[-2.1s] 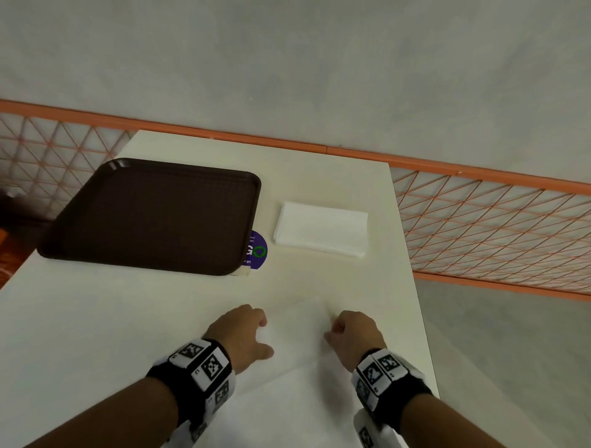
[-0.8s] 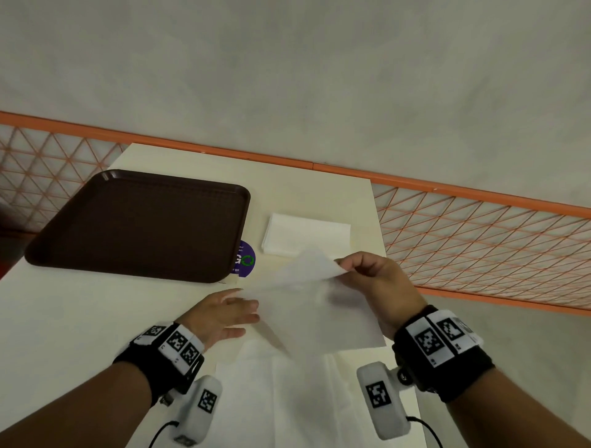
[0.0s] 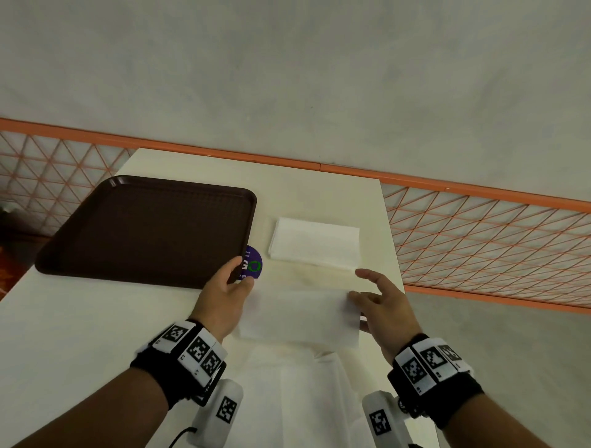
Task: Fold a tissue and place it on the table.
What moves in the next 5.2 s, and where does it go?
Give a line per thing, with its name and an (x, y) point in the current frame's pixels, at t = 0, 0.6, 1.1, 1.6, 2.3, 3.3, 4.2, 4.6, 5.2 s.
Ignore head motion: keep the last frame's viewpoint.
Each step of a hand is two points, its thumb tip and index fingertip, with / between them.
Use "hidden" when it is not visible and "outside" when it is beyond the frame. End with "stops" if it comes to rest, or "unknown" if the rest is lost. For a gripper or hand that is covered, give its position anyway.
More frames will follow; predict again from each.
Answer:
white paper tissue: (300, 316) (306, 301) (307, 319) (308, 317) (311, 316) (321, 240) (317, 240) stops
left hand: (252, 274)/(245, 254) (266, 285)/(268, 280) (274, 289)/(275, 289) (291, 294)/(286, 272) (291, 310)/(282, 284) (288, 229)/(277, 240) (278, 221)/(267, 240) (282, 283)/(275, 283) (283, 390)/(283, 353)
right hand: (351, 293)/(351, 274) (350, 296)/(355, 294) (349, 299)/(350, 302) (329, 304)/(330, 282) (338, 315)/(341, 293) (353, 241)/(358, 246) (351, 237)/(364, 243) (325, 306)/(328, 302) (303, 390)/(301, 368)

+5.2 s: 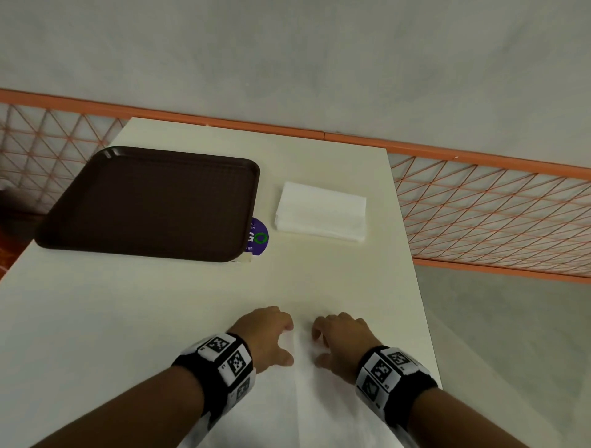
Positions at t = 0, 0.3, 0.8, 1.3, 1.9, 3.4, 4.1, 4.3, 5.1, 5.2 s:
white paper tissue: (295, 393) (300, 387) (308, 353) (300, 310) (303, 295) (304, 308) (304, 313) (301, 314) (303, 322) (303, 320)
left hand: (296, 356)/(293, 321) (301, 351)/(297, 325) (293, 312)/(291, 309) (264, 275)/(266, 261) (262, 275)/(264, 254) (274, 269)/(267, 260) (296, 310)/(288, 276) (299, 288)/(288, 274) (286, 301)/(284, 293) (290, 298)/(288, 292)
right hand: (315, 355)/(312, 335) (319, 350)/(311, 336) (323, 324)/(328, 309) (352, 280)/(341, 290) (350, 284)/(350, 265) (338, 277)/(341, 262) (323, 309)/(322, 296) (316, 306)/(319, 278) (315, 310)/(319, 289) (318, 307)/(321, 290)

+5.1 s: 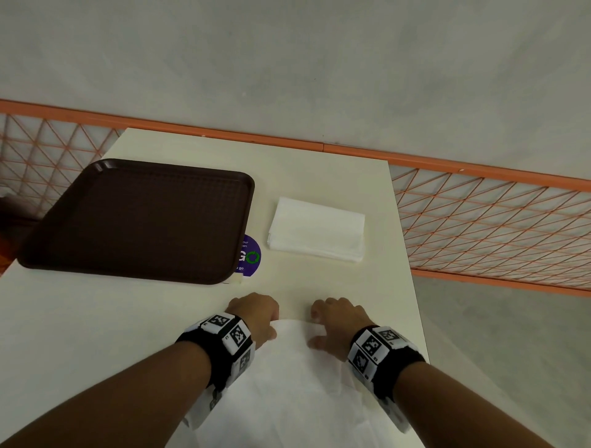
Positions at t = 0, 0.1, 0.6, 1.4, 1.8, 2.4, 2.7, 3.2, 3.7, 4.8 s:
white paper tissue: (295, 346) (296, 345) (318, 290) (320, 224) (318, 229) stops
white paper tissue: (291, 411) (291, 411) (291, 411) (291, 411) (291, 411) (291, 411) (291, 411) (291, 411) (283, 412) (289, 394)
left hand: (276, 329)/(274, 319) (279, 326)/(278, 319) (277, 275)/(281, 275) (287, 204)/(275, 210) (284, 208)/(268, 205) (281, 361)/(272, 342) (277, 396)/(270, 357) (272, 392)/(267, 361) (265, 388)/(263, 350) (266, 382)/(266, 345)
right hand: (307, 339)/(312, 315) (310, 336)/(314, 316) (345, 274)/(347, 276) (356, 215)/(363, 221) (357, 220)/(369, 223) (292, 379)/(308, 350) (297, 378)/(308, 352) (289, 371)/(306, 345) (272, 398)/(286, 364) (293, 353)/(301, 344)

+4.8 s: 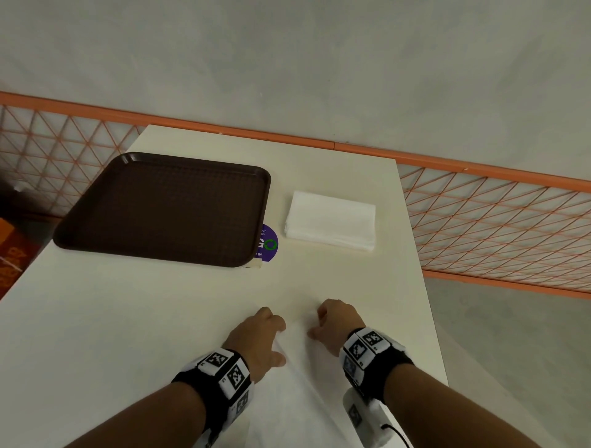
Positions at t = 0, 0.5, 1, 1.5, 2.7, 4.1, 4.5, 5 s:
white paper tissue: (300, 381) (311, 363) (303, 291) (306, 283) (307, 296) (310, 310) (312, 311) (332, 261)
left hand: (287, 355)/(286, 323) (301, 328)/(299, 322) (270, 274)/(274, 266) (265, 257)/(273, 242) (289, 248)/(293, 249) (296, 301)/(287, 276) (297, 300)/(287, 297) (295, 236)/(295, 234)
right hand: (311, 330)/(318, 323) (312, 299)/(321, 300) (352, 296)/(349, 288) (354, 284)/(356, 265) (338, 287)/(336, 297) (339, 308)/(342, 299) (337, 306)/(339, 300) (368, 250)/(372, 259)

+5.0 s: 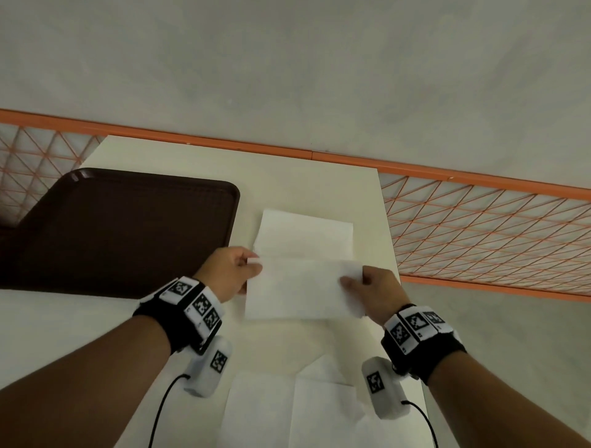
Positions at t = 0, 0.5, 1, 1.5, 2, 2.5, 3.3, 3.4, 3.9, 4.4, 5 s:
white paper tissue: (304, 289) (307, 238) stops
white paper tissue: (291, 414) (291, 414) (291, 414) (291, 414) (289, 432) (314, 410) (280, 335) (281, 336) (287, 323) (291, 317) (295, 329)
left hand: (258, 266)/(260, 263) (274, 209)/(269, 213) (272, 211)/(259, 207) (286, 378)/(281, 356) (278, 407)/(279, 389) (301, 384)/(295, 393) (225, 316)/(227, 291) (226, 311)/(219, 276) (242, 309)/(243, 303) (250, 293)/(252, 292) (274, 300)/(270, 285)
right hand: (342, 279)/(347, 290) (343, 231)/(356, 242) (350, 232)/(370, 245) (316, 398)/(323, 349) (316, 407)/(316, 402) (317, 364)/(319, 359) (331, 346)/(338, 323) (334, 343)/(343, 307) (340, 322)/(342, 314) (347, 305)/(347, 309) (323, 306)/(325, 281)

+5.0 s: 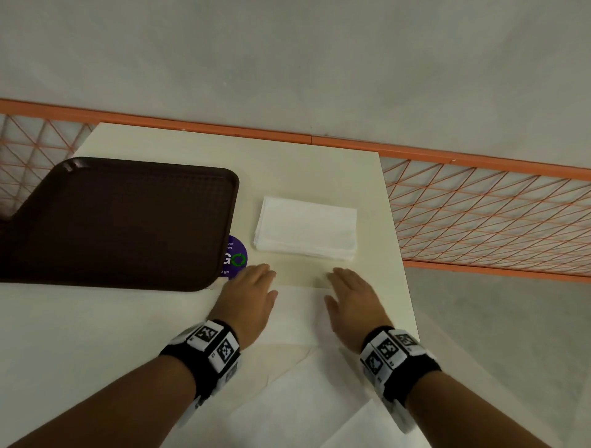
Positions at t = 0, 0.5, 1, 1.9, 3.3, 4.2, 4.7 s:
white paper tissue: (299, 315) (302, 313) (301, 311) (311, 222) (307, 232) stops
white paper tissue: (295, 400) (295, 400) (295, 400) (295, 400) (295, 400) (312, 351) (294, 287)
left hand: (278, 287)/(273, 272) (284, 315)/(278, 281) (278, 310)/(264, 295) (267, 216)/(254, 230) (279, 339)/(267, 331) (271, 339)/(271, 338) (246, 281)/(252, 279)
right hand: (327, 292)/(329, 267) (334, 316)/(328, 286) (331, 311)/(336, 291) (347, 224)/(352, 230) (315, 384)/(316, 339) (337, 307)/(348, 313) (335, 303)/(335, 292)

